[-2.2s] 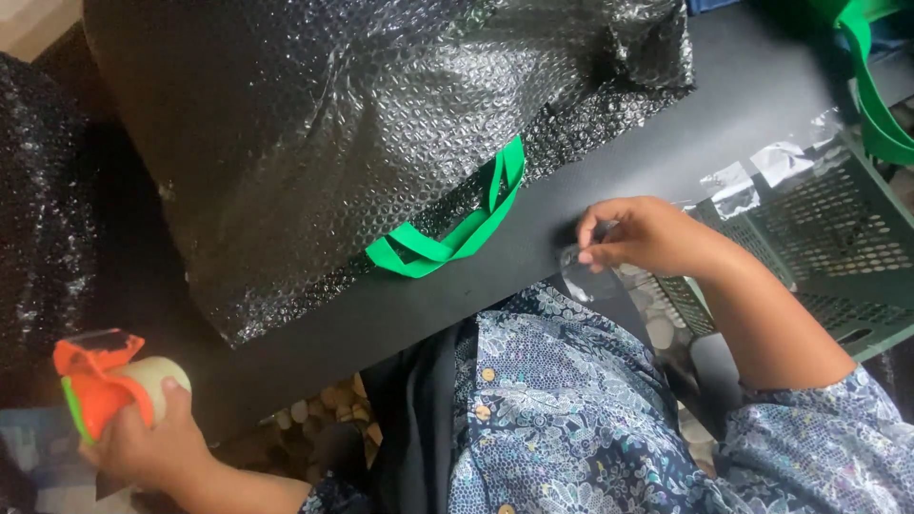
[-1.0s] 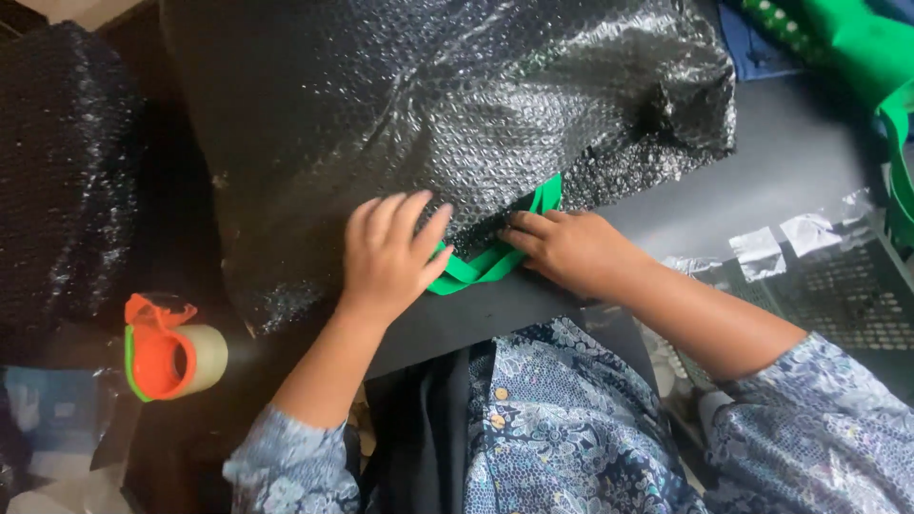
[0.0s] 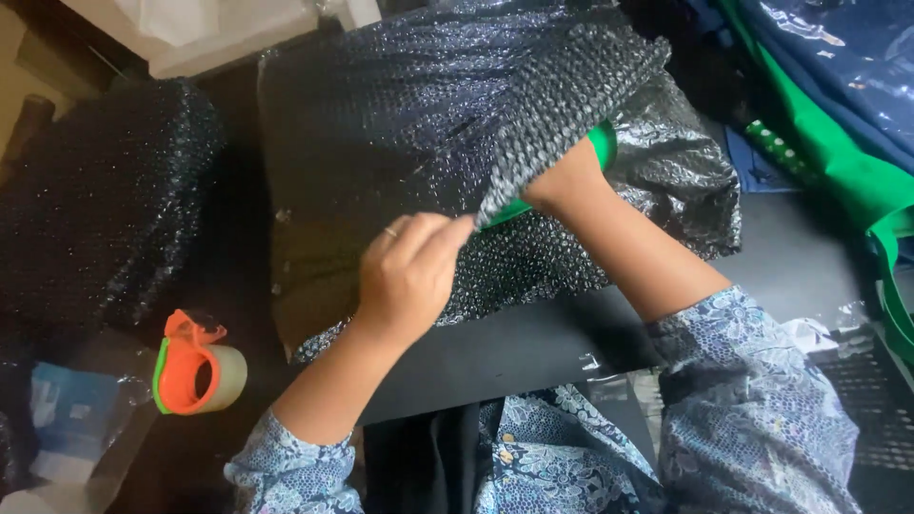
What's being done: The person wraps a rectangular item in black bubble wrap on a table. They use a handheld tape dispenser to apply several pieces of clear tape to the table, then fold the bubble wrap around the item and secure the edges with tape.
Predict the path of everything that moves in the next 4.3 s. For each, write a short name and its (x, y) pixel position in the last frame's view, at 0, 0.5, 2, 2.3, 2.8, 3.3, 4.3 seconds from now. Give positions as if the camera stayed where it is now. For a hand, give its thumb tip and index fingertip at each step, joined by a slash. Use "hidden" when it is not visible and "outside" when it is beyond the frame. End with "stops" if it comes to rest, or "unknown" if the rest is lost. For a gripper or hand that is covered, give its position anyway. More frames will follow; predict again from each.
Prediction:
black bubble wrap package: (471, 164) (471, 161) (471, 167) (469, 164) (474, 168) (468, 152) (467, 141)
green fabric bag with handles: (564, 164) (597, 170) hidden hidden hidden hidden hidden
left hand: (454, 235)/(476, 222) (470, 265)/(505, 257) (492, 258)/(492, 231) (507, 275)/(493, 229) (488, 280)/(489, 254) (486, 289)/(477, 223) (510, 243)/(515, 237)
right hand: (510, 145)/(518, 147) (584, 212)/(589, 209) (585, 235)/(582, 218) (519, 248)/(524, 219) (545, 259)/(538, 246) (527, 205)/(517, 192) (512, 174)/(521, 121)

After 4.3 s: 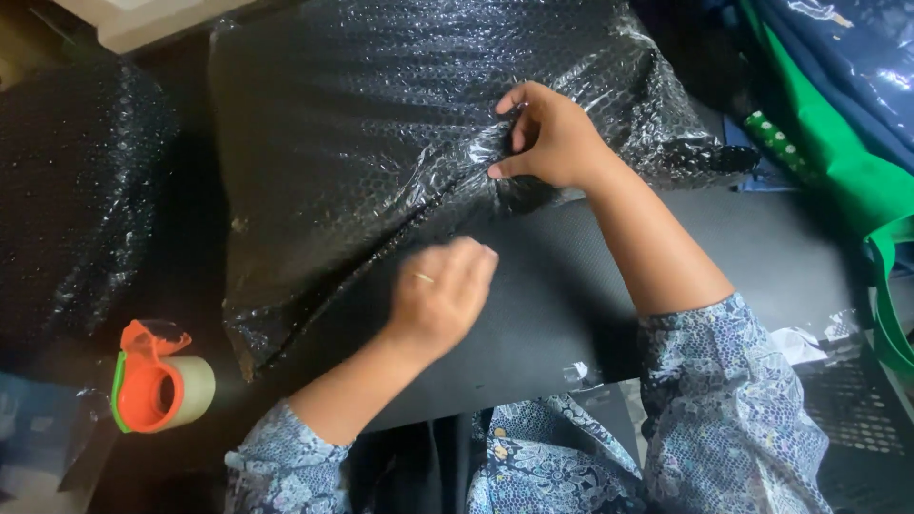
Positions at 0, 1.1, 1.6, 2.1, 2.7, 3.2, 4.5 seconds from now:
black bubble wrap package: (443, 136) (422, 132) (414, 132) (412, 126) (392, 144) (398, 134) (408, 127)
piece of clear tape: (840, 323) (840, 323) (840, 323) (840, 323) (853, 332) (455, 235) (426, 167)
left hand: (488, 260)/(493, 253) (473, 238)/(466, 203) (461, 229)/(457, 190) (458, 229)/(457, 191) (452, 230)/(457, 193) (421, 231)/(432, 231) (417, 234)/(428, 230)
right hand: (492, 176)/(502, 117) (673, 167)/(676, 140) (693, 134)/(759, 90) outside (889, 334)/(895, 344) (476, 242)/(491, 245) (435, 332)/(427, 229)

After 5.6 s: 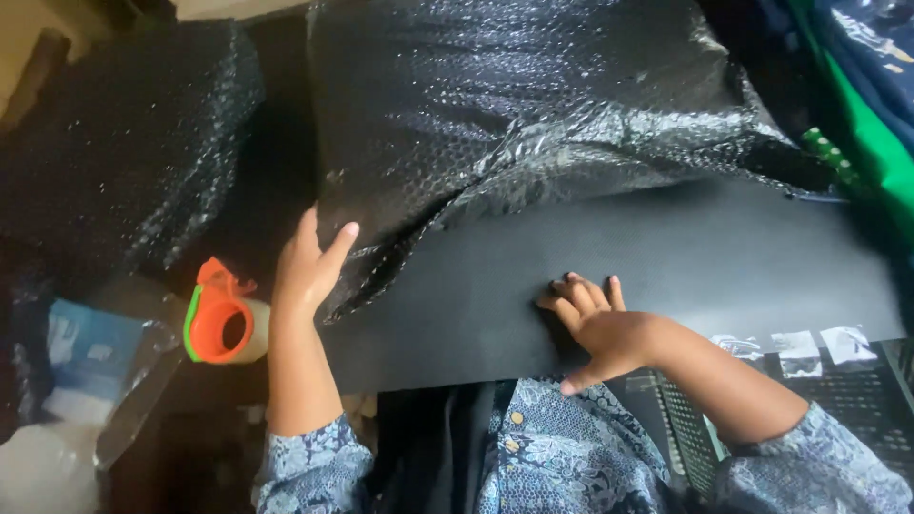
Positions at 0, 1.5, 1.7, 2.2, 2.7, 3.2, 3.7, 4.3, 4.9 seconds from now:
black bubble wrap package: (514, 107) (537, 116) (536, 115) (539, 112) (541, 115) (504, 125) (489, 124) (507, 127) (493, 105)
piece of clear tape: (847, 344) (847, 344) (847, 344) (847, 344) (847, 344) (847, 344) (849, 351) (573, 303) (399, 228)
left hand: (359, 223)/(319, 209) (455, 318)/(460, 274) (431, 282)/(433, 262) (430, 275)/(412, 263) (412, 261)/(404, 254) (409, 268)/(401, 261) (408, 272)/(398, 261) (414, 272)/(412, 261) (418, 271)/(411, 258)
right hand: (548, 398)/(546, 304) (471, 308)/(486, 312) (443, 273)/(454, 272) (436, 251)/(435, 211) (442, 221)/(445, 188) outside (869, 362)/(861, 368) (579, 329)/(590, 308) (422, 251)/(399, 209)

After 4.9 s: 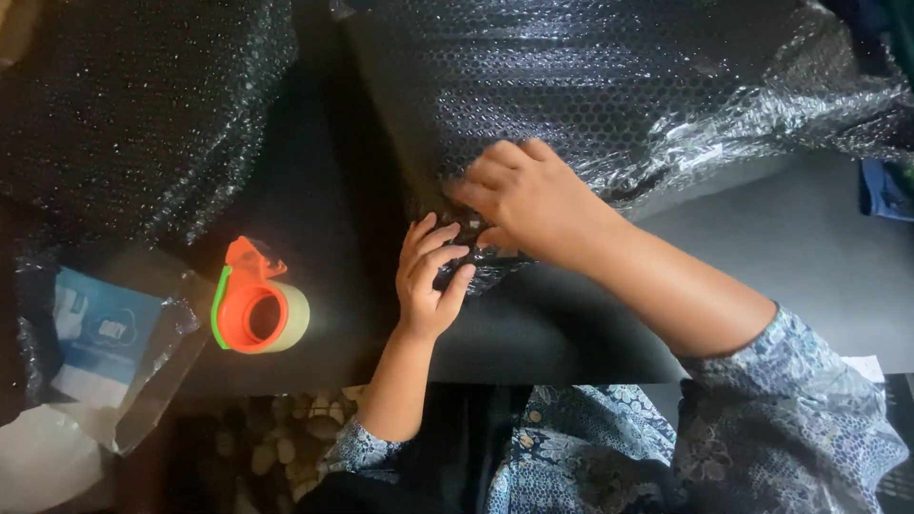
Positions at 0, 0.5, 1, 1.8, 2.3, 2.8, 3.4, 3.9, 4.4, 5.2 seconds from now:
black bubble wrap package: (586, 86) (592, 90) (625, 91) (592, 96) (615, 88) (588, 106) (572, 103) (581, 81) (575, 87) (574, 91)
piece of clear tape: hidden hidden hidden hidden hidden (535, 164) (515, 168) (527, 168) stops
piece of clear tape: (464, 217) (472, 233) (471, 239) hidden hidden hidden hidden hidden hidden hidden
left hand: (476, 265)/(468, 249) (478, 266)/(470, 249) (482, 383)/(493, 337) (634, 462)/(620, 291) (443, 223)/(471, 196) (600, 274)/(643, 245) (656, 289)/(656, 296) (711, 264)/(679, 283) (694, 253)/(692, 235) (711, 287)/(746, 227)
right hand: (484, 244)/(463, 196) (500, 250)/(475, 231) (663, 294)/(664, 254) (859, 162)/outside (822, 237)/(826, 209) (829, 321)/(867, 294) (723, 312)/(734, 287) (665, 320)/(672, 273) (688, 285)/(730, 256) (726, 220)/(765, 209)

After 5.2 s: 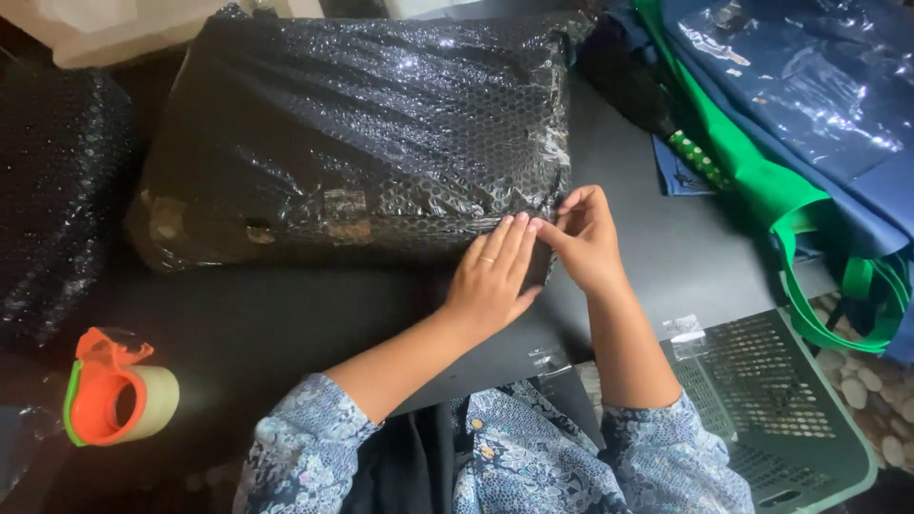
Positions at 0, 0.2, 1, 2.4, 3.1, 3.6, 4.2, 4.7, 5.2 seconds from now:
black bubble wrap package: (368, 140) (366, 140) (403, 162) (350, 140) (359, 133) (360, 136) (362, 146) (375, 152) (397, 144)
piece of clear tape: (684, 333) (684, 333) (684, 333) (629, 299) (517, 202) (504, 215) (516, 217) (516, 211) hidden
left hand: (537, 284)/(534, 229) (547, 293)/(534, 224) (548, 245)/(536, 225) (539, 242)/(541, 221) (570, 272)/(546, 272) (539, 276)/(555, 291) (560, 315)/(538, 246) (419, 270)/(336, 212) (319, 223)/(290, 182)
right hand: (535, 224)/(563, 209) (570, 226)/(582, 201) (686, 364)/(663, 360) (624, 301)/(643, 295) (509, 215)/(524, 189) (512, 225)/(503, 210) (502, 230)/(501, 200) (539, 254)/(566, 209) (479, 329)/(495, 276)

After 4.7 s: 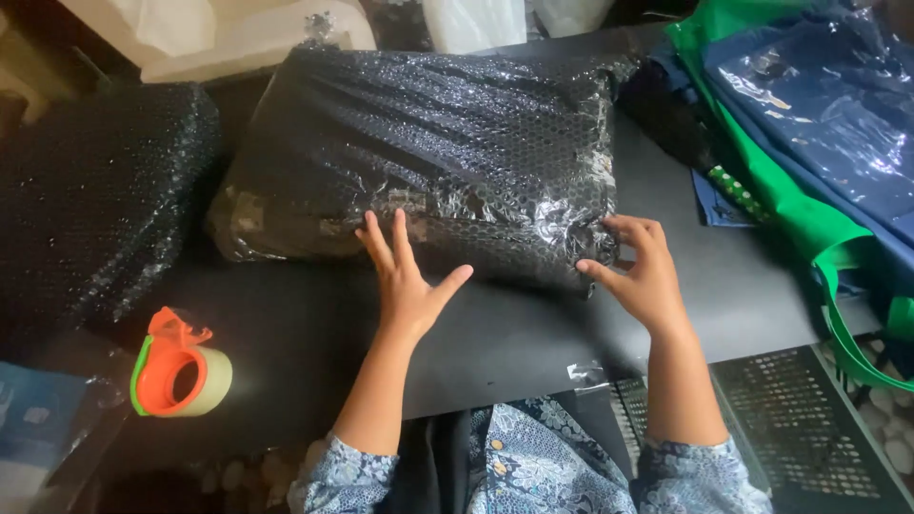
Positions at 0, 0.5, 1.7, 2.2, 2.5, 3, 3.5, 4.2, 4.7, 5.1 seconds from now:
black bubble wrap package: (436, 164) (455, 159) (450, 160) (486, 157) (466, 189) (441, 198) (426, 175) (439, 178) (440, 185) (443, 191)
left hand: (467, 272)/(399, 213) (380, 223)/(359, 186) (519, 307)/(540, 263) (387, 299)/(408, 267) (309, 288)/(305, 241) (402, 346)/(361, 303) (294, 288)/(279, 242) (269, 288)/(266, 248) (453, 320)/(447, 283) (459, 355)/(449, 285)
right hand: (581, 265)/(608, 225) (519, 332)/(537, 283) (591, 128)/(615, 125) (595, 212)/(620, 230) (477, 289)/(517, 298) (407, 336)/(395, 302) (598, 146)/(619, 119) (629, 219)/(653, 206) (481, 305)/(473, 290) (477, 359)/(469, 282)

